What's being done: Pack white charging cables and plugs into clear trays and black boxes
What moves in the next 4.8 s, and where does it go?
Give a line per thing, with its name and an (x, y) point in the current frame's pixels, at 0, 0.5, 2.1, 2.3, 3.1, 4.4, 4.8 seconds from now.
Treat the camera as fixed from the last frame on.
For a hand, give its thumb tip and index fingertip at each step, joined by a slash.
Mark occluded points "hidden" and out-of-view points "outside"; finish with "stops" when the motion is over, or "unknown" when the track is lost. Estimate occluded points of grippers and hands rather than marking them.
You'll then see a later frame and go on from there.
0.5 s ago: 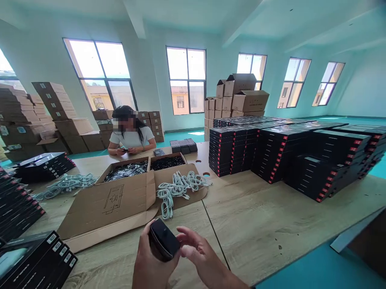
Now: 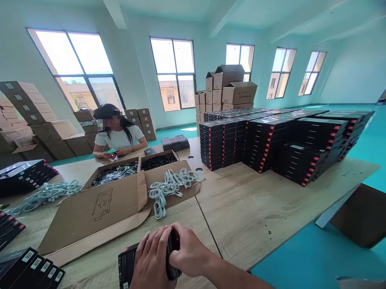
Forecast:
black charger box with window: (149, 260) (139, 252) (107, 280) stops
coiled white charging cable: hidden hidden (175, 204) (151, 237) (168, 250) (171, 244) (171, 239)
left hand: (164, 263)/(172, 230) (162, 242)/(158, 220) (164, 253)/(164, 235) unknown
right hand: (173, 257)/(163, 237) (171, 239)/(164, 239) (171, 186)/(173, 195) (161, 227)/(164, 238) (173, 224)/(172, 233) (180, 217)/(176, 220) (183, 225)/(182, 207)

